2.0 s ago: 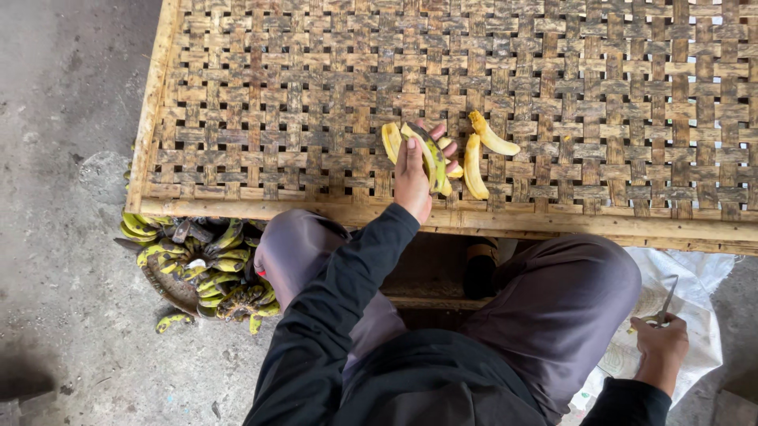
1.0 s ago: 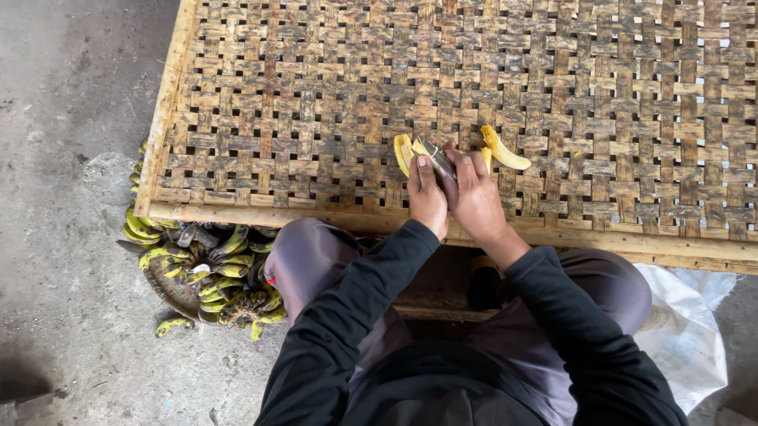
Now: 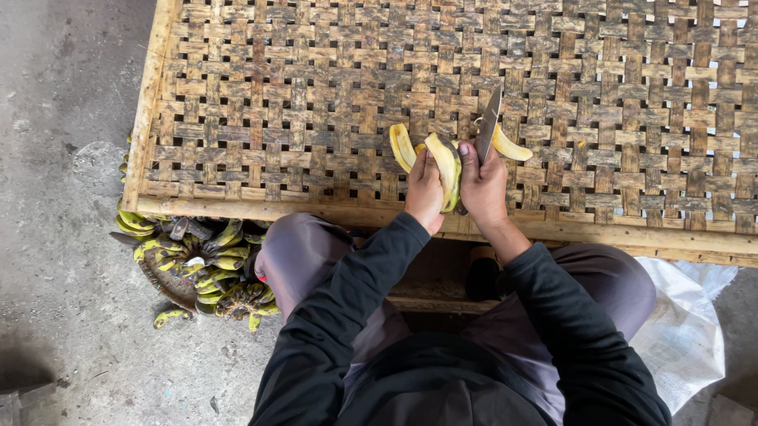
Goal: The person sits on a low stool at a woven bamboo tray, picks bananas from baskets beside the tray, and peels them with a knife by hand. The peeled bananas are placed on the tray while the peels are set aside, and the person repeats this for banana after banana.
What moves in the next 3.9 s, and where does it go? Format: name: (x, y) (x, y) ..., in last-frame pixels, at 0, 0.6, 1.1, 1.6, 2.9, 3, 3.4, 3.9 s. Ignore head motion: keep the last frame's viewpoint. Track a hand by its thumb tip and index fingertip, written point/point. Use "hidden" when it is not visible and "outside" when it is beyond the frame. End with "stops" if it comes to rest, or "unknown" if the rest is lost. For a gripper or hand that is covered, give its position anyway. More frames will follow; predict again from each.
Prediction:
knife: (487, 128) (458, 144) (439, 167) (480, 150) hidden hidden (421, 200) (409, 189)
banana: (442, 167) (416, 160) (417, 158) (434, 168) (427, 163) (427, 165) (419, 160) (411, 157)
green banana peel: (455, 180) (430, 167) (435, 172) (452, 172) hidden hidden hidden hidden
left hand: (431, 151)/(444, 142) (400, 154)/(410, 144) (402, 152)/(412, 153) (424, 148)/(429, 140) (403, 131)/(421, 118) (404, 132)/(422, 125) (389, 128)/(404, 126) (378, 131)/(393, 127)
right hand: (465, 145)/(463, 147) (447, 167)/(446, 163) (446, 177)/(443, 155) (460, 176)/(454, 163) (718, 311)/(737, 313) (741, 286)/outside (438, 221)/(440, 183) (425, 205)/(425, 171)

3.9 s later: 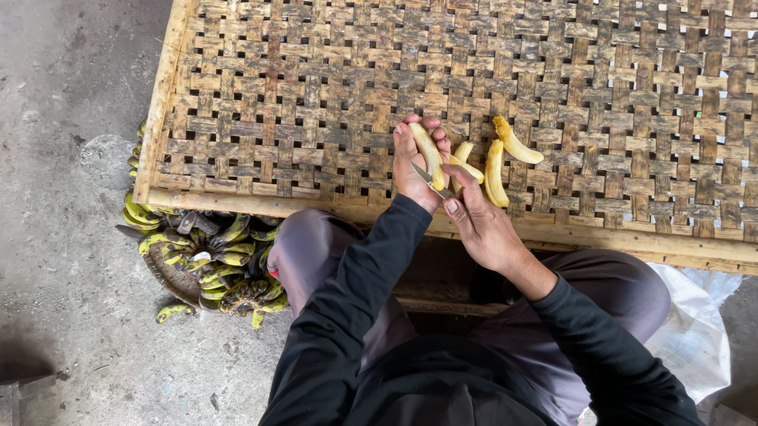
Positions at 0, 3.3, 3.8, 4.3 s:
banana: (429, 154) (459, 162) stops
bunch of green bananas: (251, 297) (249, 270) (260, 260) (261, 259)
left hand: (399, 125)/(414, 122) (243, 291)/(235, 267) (286, 259)/(278, 245) (260, 249)/(237, 260)

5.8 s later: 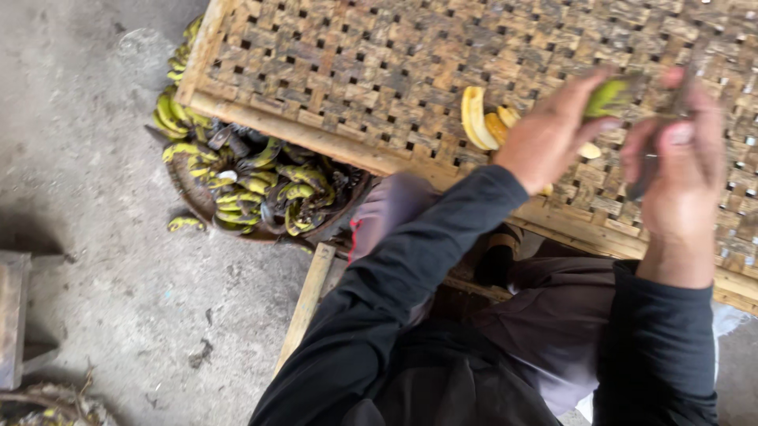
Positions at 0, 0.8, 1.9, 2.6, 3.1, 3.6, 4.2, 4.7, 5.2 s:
knife: (678, 106) (633, 68) (609, 93) (680, 100) (739, 215) outside (509, 126) (516, 132) (516, 106)
banana: (609, 96) (575, 94) (550, 108) (559, 129) (532, 112) (523, 117) (505, 100) (510, 107) (520, 120)
green banana peel: hidden hidden (572, 97) (606, 114) (735, 366) hidden hidden hidden hidden
left hand: (609, 122)/(600, 69) (583, 102)/(618, 71) (546, 91)/(571, 76) (577, 108)/(584, 91) (529, 61)/(544, 52) (508, 65)/(538, 60) (478, 49)/(497, 45) (485, 54)/(505, 52) (512, 67)/(534, 70)
right hand: (675, 131)/(657, 102) (638, 96)/(638, 77) (586, 110)/(599, 100) (645, 114)/(645, 118) outside outside (521, 147)/(532, 105) (529, 152)/(538, 115) (535, 134)/(550, 97)

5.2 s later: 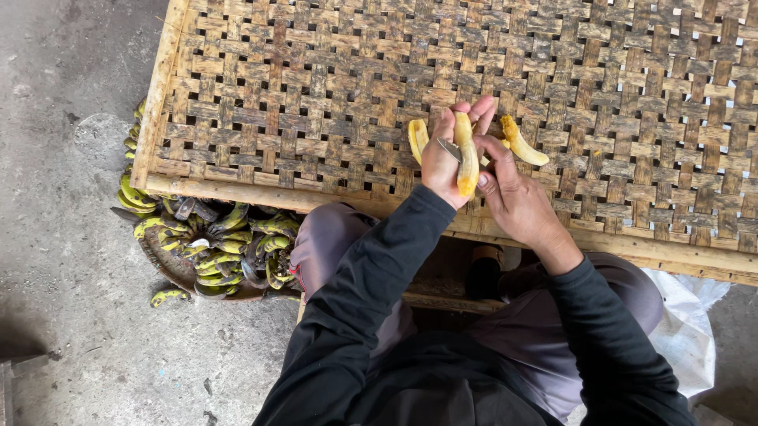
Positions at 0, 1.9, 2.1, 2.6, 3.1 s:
knife: (454, 150) hidden hidden (560, 149) (524, 161)
banana: (467, 154) (436, 183) stops
left hand: (445, 112)/(465, 111) (306, 238)/(288, 227) (290, 226)/(272, 219) (219, 224)/(220, 216) (242, 219)/(233, 217)

